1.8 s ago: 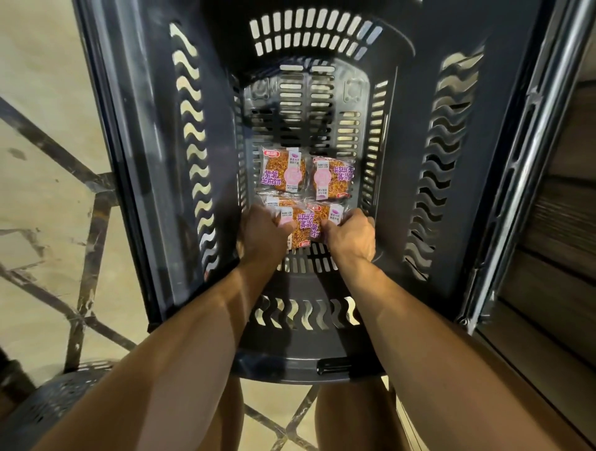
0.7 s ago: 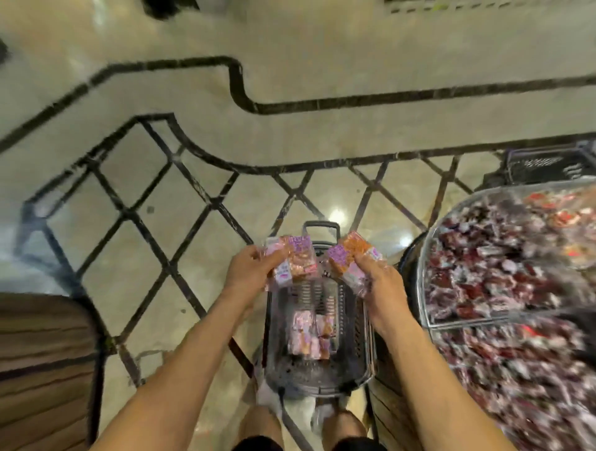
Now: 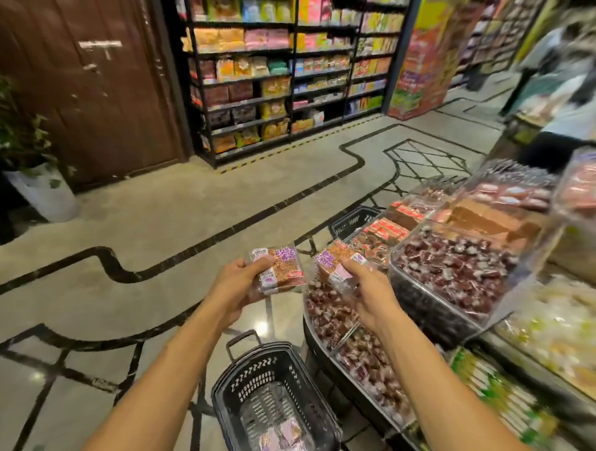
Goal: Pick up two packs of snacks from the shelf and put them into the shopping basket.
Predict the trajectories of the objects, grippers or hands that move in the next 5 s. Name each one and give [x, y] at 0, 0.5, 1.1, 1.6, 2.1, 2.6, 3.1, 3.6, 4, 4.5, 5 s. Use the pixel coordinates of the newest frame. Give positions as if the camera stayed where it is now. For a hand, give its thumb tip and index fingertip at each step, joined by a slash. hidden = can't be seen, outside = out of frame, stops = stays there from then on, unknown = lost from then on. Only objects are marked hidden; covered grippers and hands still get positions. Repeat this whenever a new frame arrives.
orange and purple snack pack: [277, 269] [464, 317] outside outside outside outside outside outside outside outside outside
orange and purple snack pack: [341, 266] [582, 366] outside outside outside outside outside outside outside outside outside
left hand: [272, 261]/[267, 265] [472, 306]/[447, 309] outside outside outside outside outside outside outside outside outside
right hand: [339, 262]/[339, 267] [590, 358]/[573, 361] outside outside outside outside outside outside outside outside outside

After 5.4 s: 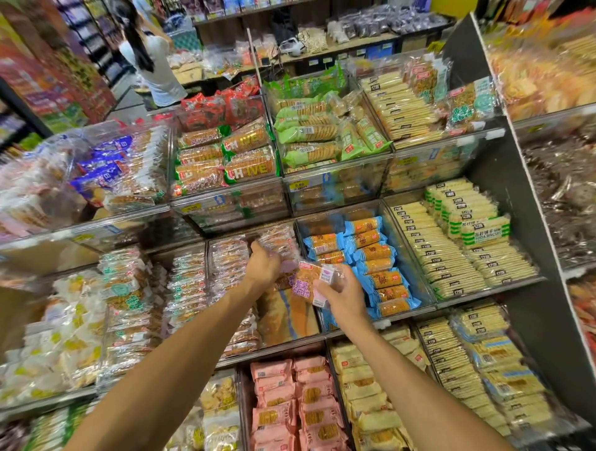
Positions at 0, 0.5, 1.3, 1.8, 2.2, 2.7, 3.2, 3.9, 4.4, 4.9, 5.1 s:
orange and purple snack pack: [315, 283] [278, 268] [285, 284] [285, 284] [285, 284] hidden hidden hidden hidden hidden hidden
left hand: [282, 256]/[262, 248] [253, 236]/[270, 254] [265, 233]/[267, 251] [271, 242]/[260, 245] [250, 251]/[237, 242] [141, 304]/[121, 300] outside outside outside outside outside
right hand: [312, 280]/[325, 268] [295, 272]/[279, 248] [289, 270]/[310, 254] [291, 271]/[312, 252] [291, 251]/[305, 230] [196, 278]/[208, 250] outside outside outside outside outside

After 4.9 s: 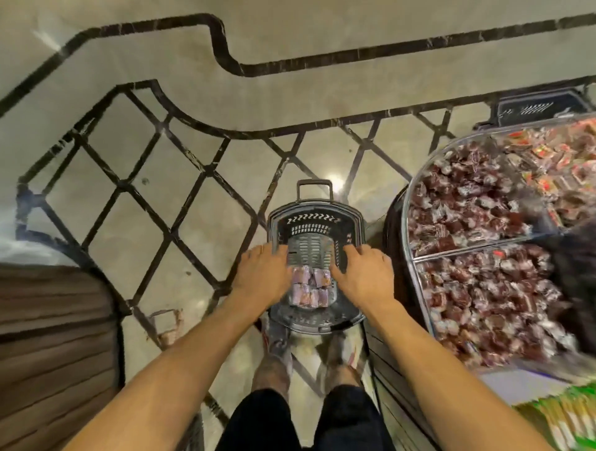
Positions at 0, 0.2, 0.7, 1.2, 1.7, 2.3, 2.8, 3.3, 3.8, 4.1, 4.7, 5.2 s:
orange and purple snack pack: [301, 275] [301, 275] [301, 275] [301, 275] [301, 274] [303, 266] [284, 229] [331, 131] outside hidden hidden hidden
orange and purple snack pack: [322, 277] [322, 277] [322, 277] [322, 277] [322, 276] [326, 262] [329, 227] [453, 145] outside hidden hidden hidden
left hand: [293, 264]/[281, 251] [295, 270]/[286, 259] [305, 280]/[298, 273] [300, 273]/[290, 267] [304, 276]/[292, 271] [307, 268]/[300, 267] [290, 234]/[285, 229] [340, 141]/[336, 139] outside unknown
right hand: [331, 263]/[347, 247] [327, 266]/[339, 262] [318, 286]/[329, 284] [322, 277]/[333, 276] [318, 275]/[331, 275] [318, 260]/[329, 263] [323, 228]/[326, 229] [445, 139]/[441, 145] outside unknown

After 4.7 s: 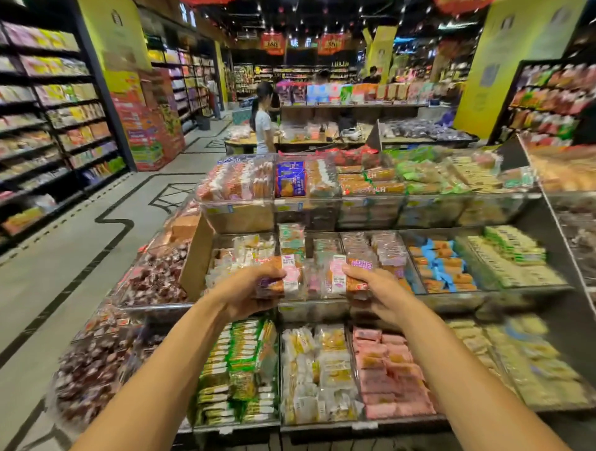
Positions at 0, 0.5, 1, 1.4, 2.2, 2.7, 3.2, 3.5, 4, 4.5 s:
orange and purple snack pack: [279, 275] [340, 245] [357, 242] [392, 246] [406, 263] [399, 265] [400, 262] hidden hidden hidden
orange and purple snack pack: [349, 275] [397, 255] [412, 248] [428, 252] [433, 261] [435, 263] [423, 257] [403, 266] [406, 274] [406, 274]
left hand: [286, 276]/[285, 276] [344, 249]/[341, 250] [360, 244]/[360, 248] [392, 257]/[383, 247] [409, 272]/[393, 251] [400, 274]/[386, 268] [388, 251]/[403, 263] [389, 242]/[394, 261] [390, 241]/[385, 253] [393, 245]/[383, 248]
right hand: [339, 271]/[340, 278] [392, 249]/[390, 254] [409, 239]/[409, 247] [426, 244]/[425, 251] [432, 252]/[430, 260] [435, 255]/[436, 262] [418, 260]/[423, 251] [405, 272]/[405, 258] [403, 276]/[414, 254] [405, 274]/[415, 254]

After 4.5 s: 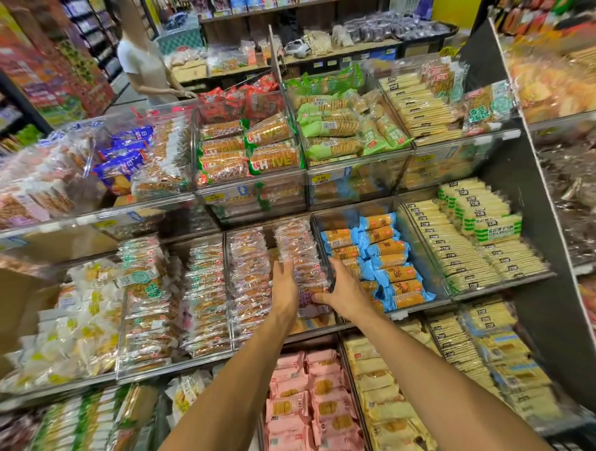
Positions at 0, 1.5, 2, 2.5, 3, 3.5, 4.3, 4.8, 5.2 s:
left hand: [288, 258]/[282, 256] outside unknown
right hand: [312, 297]/[332, 256] outside outside outside outside outside outside outside outside

